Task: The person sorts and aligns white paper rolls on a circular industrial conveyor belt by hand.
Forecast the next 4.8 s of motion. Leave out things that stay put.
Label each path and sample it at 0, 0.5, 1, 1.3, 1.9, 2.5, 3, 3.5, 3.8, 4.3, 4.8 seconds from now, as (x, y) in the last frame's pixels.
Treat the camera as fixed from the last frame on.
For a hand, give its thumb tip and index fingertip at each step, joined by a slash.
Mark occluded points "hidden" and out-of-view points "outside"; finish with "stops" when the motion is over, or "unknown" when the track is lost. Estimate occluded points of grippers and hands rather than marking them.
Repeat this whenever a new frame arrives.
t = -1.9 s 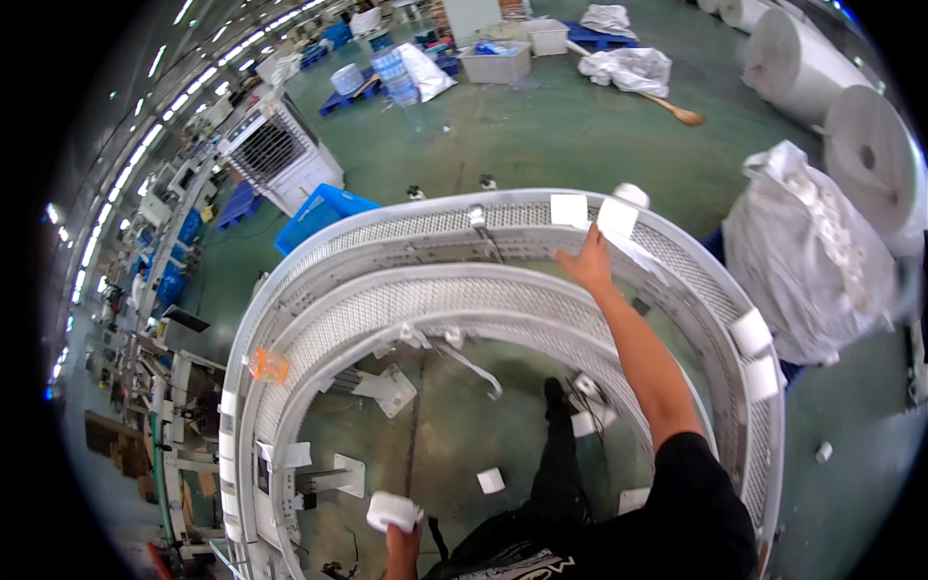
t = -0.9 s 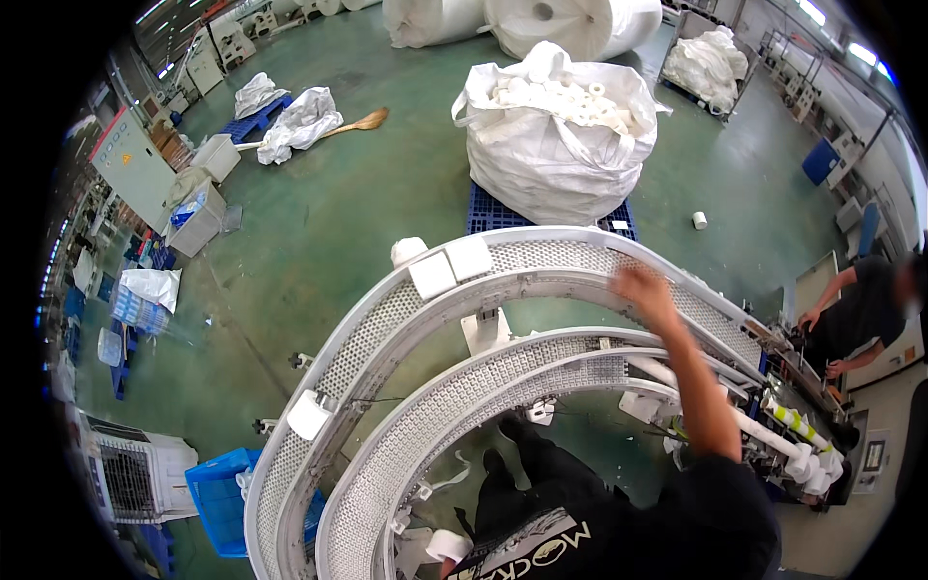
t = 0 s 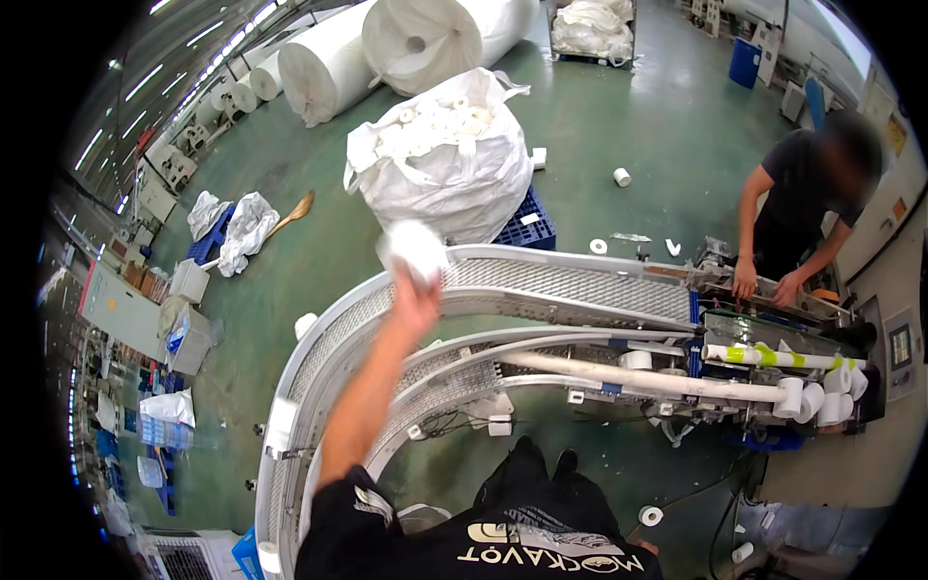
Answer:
white paper roll: (789, 397) (789, 397) (789, 379) (789, 387) (759, 339) (619, 282) (584, 268) hidden hidden hidden hidden
white paper roll: (809, 402) (809, 402) (806, 380) (810, 377) (825, 359) (701, 270) (648, 266) (741, 278) (741, 278) hidden hidden
white paper roll: (829, 409) (829, 409) (829, 409) (829, 409) (829, 409) (829, 409) (829, 409) (829, 409) (829, 395) (828, 337) (694, 274)
white paper roll: (844, 406) (844, 406) (844, 406) (844, 406) (844, 406) (844, 406) (844, 406) (828, 394) (827, 392) (837, 370) (699, 292)
left hand: (401, 265)/(430, 267) (629, 348)/(630, 356) (768, 406)/(780, 369) (771, 407)/(784, 376) (747, 350)/(723, 317) (617, 295)/(586, 268) (593, 291)/(569, 283) (814, 403)/(811, 376) (811, 418)/(815, 387) (790, 372)/(780, 361) (608, 292)/(596, 305)
right hand: (635, 540)/(632, 542) (667, 511)/(675, 512) (783, 414)/(807, 387) (787, 411)/(804, 380) (802, 392)/(811, 375) (673, 302)/(693, 282) (711, 342)/(721, 321) (822, 409)/(837, 398) (821, 407)/(838, 391) (849, 380)/(839, 368) (711, 296)/(691, 294)

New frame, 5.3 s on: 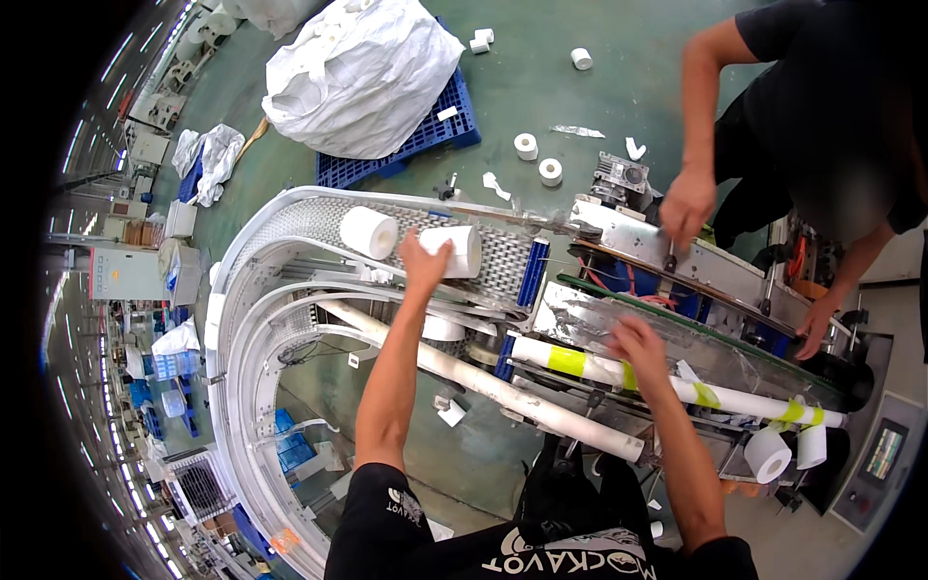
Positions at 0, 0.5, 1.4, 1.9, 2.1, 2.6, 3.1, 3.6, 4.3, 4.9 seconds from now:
white paper roll: (451, 252) (519, 277) (735, 532) (738, 484) (737, 460) (639, 513) (439, 510) (382, 525) (358, 503) (344, 475)
white paper roll: (767, 454) (767, 459) (776, 469) (751, 471) (753, 476) (633, 451) (398, 458) (346, 513) (327, 493) (311, 454)
white paper roll: (811, 445) (811, 445) (811, 445) (803, 434) (811, 456) (795, 450) (672, 380) (407, 240) (353, 251) (172, 84)
left hand: (455, 245)/(425, 230) (496, 279)/(472, 257) (757, 506)/(768, 482) (722, 498)/(742, 487) (721, 500)/(741, 493) (630, 495)/(626, 473) (417, 495)/(406, 479) (362, 521)/(358, 517) (337, 499)/(338, 497) (324, 466)/(320, 461)
right hand: (625, 333)/(623, 321) (738, 472)/(775, 467) (767, 506)/(801, 481) (799, 441)/(809, 453) (803, 462)/(812, 466) (804, 500)/(814, 453) (662, 439)/(645, 411) (397, 256)/(376, 255) (334, 254)/(308, 262) (224, 216)/(228, 213)

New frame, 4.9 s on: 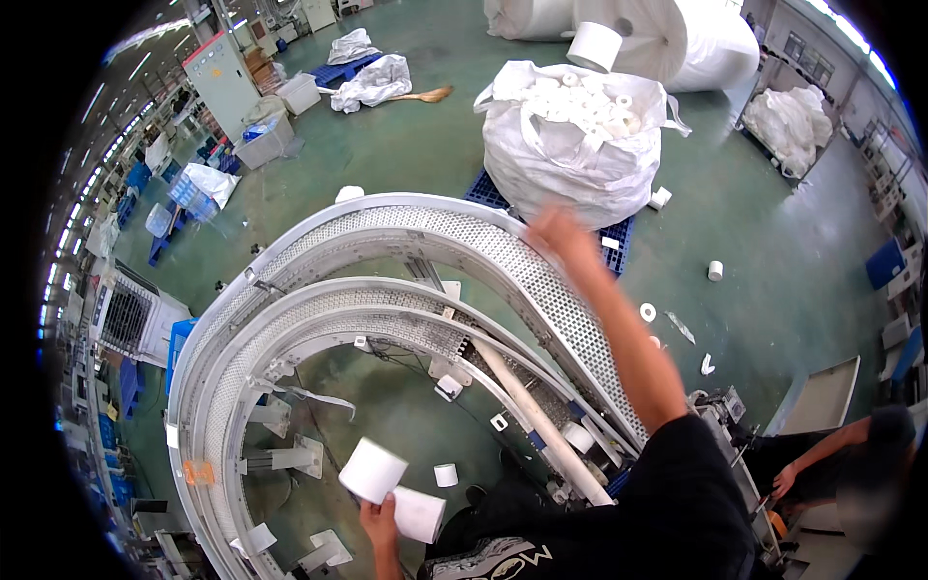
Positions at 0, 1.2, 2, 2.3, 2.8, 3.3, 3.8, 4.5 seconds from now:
white paper roll: (416, 515) (522, 213) hidden hidden hidden hidden hidden hidden
white paper roll: (445, 474) (445, 474) (445, 474) (445, 474) (444, 476) (339, 487) (245, 452) (253, 247)
white paper roll: (448, 387) (448, 387) (448, 387) (448, 387) (444, 390) (421, 456) (450, 489) (392, 408)
left hand: (392, 494)/(381, 483) (372, 471)/(354, 443) (442, 576)/(446, 579) (438, 513)/(444, 520) (437, 485)/(446, 484) (337, 485)/(347, 472) (267, 412)/(284, 407) (269, 270)/(283, 264)
right hand: (554, 233)/(537, 224) (525, 262)/(548, 198) (485, 496)/(489, 475) (465, 426)/(480, 422) (450, 385)/(452, 386) (427, 438)/(412, 438) (465, 462)/(449, 460) (415, 395)/(406, 386)

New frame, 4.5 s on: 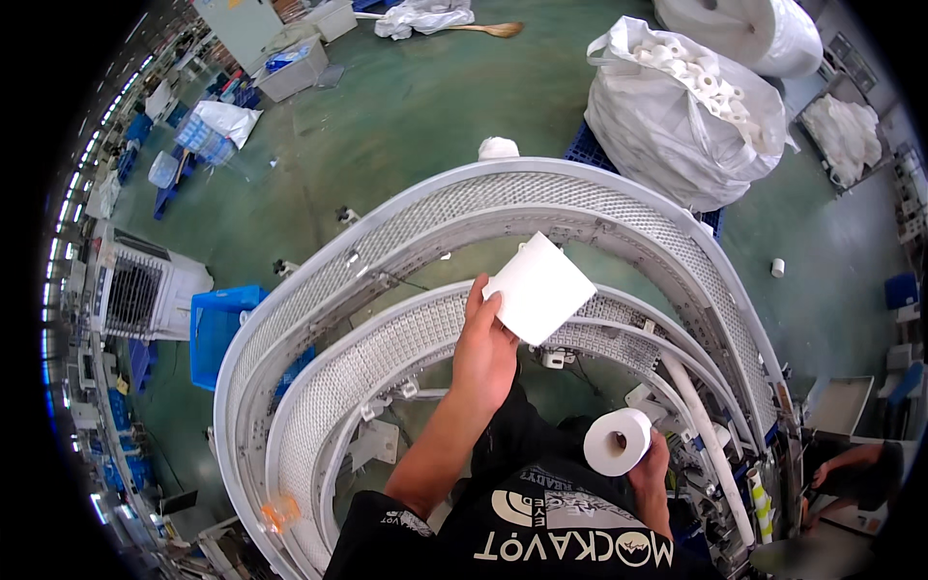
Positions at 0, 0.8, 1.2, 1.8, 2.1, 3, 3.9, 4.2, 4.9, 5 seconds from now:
white paper roll: (539, 289) (488, 170) (427, 201) (387, 244) hidden hidden hidden hidden hidden hidden
white paper roll: (618, 442) (609, 449) (603, 444) (825, 117) hidden hidden hidden hidden hidden hidden
white paper roll: hidden hidden (583, 525) (583, 525) (583, 525) (583, 525) (590, 575) (605, 572) outside (591, 579)
left hand: (496, 299)/(493, 278) (467, 178)/(454, 166) (407, 193)/(386, 198) (565, 327)/(563, 308) (559, 350)/(558, 350) (587, 460)/(585, 451) outside outside/(624, 576) outside/(606, 579) outside
right hand: (653, 431)/(634, 419) (642, 449)/(630, 434) (639, 460)/(631, 446) (791, 159)/(782, 153) (601, 423)/(606, 415) (554, 546)/(547, 549) outside outside outside outside

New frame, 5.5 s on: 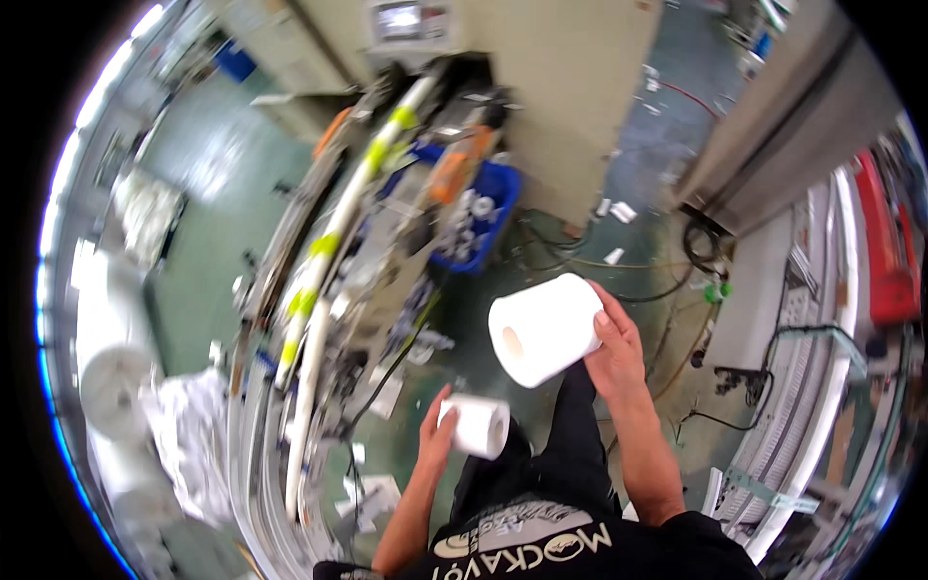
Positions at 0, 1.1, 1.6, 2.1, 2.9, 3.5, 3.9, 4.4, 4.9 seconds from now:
white paper roll: (474, 425) (379, 545) outside (380, 578) hidden hidden hidden hidden hidden
white paper roll: (547, 329) (271, 547) outside (165, 509) hidden hidden hidden hidden hidden
left hand: (455, 412)/(449, 390) outside/(286, 568) outside outside outside (417, 565)/(421, 565) (430, 544)/(428, 544) (487, 505)/(489, 503) (527, 436)/(525, 439)
right hand: (604, 312)/(588, 284) (242, 531)/(243, 519) outside/(236, 575) (180, 514)/(182, 509) (186, 537)/(183, 523) (482, 513)/(491, 507) (563, 486)/(557, 484) (630, 431)/(620, 431) (636, 371)/(636, 371)

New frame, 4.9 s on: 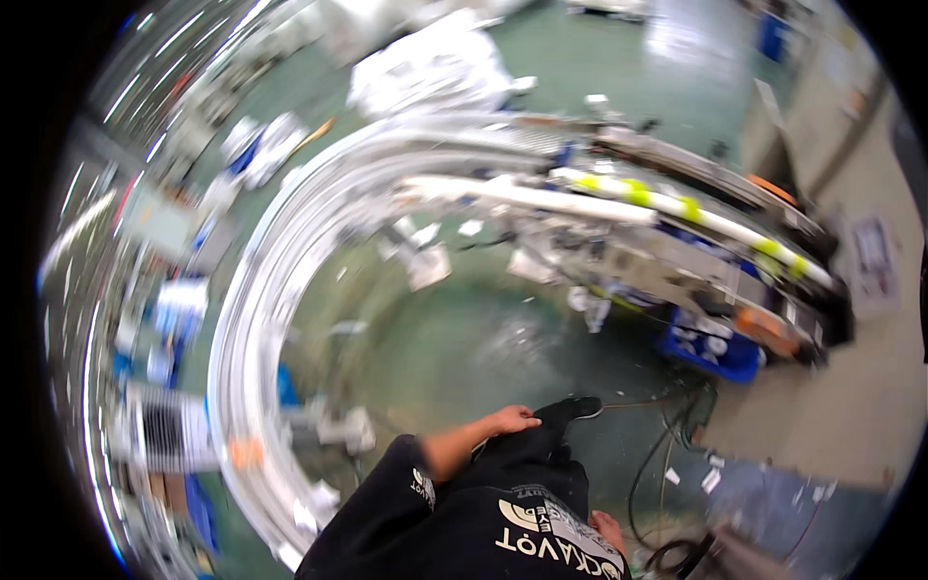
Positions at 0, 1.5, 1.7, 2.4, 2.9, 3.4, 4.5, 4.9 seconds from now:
left hand: (537, 423)/(528, 420) (329, 496)/(346, 519) (341, 508)/(355, 523) (360, 470)/(364, 473) (344, 400)/(344, 403) (327, 373)/(320, 373) (326, 354)/(322, 351) (332, 356)/(330, 354)
right hand: (596, 514)/(593, 513) (424, 366)/(428, 372) (403, 362)/(410, 366) (391, 405)/(395, 415) (392, 360)/(395, 351) (384, 336)/(380, 317) (337, 306)/(328, 293) (327, 308)/(314, 297)

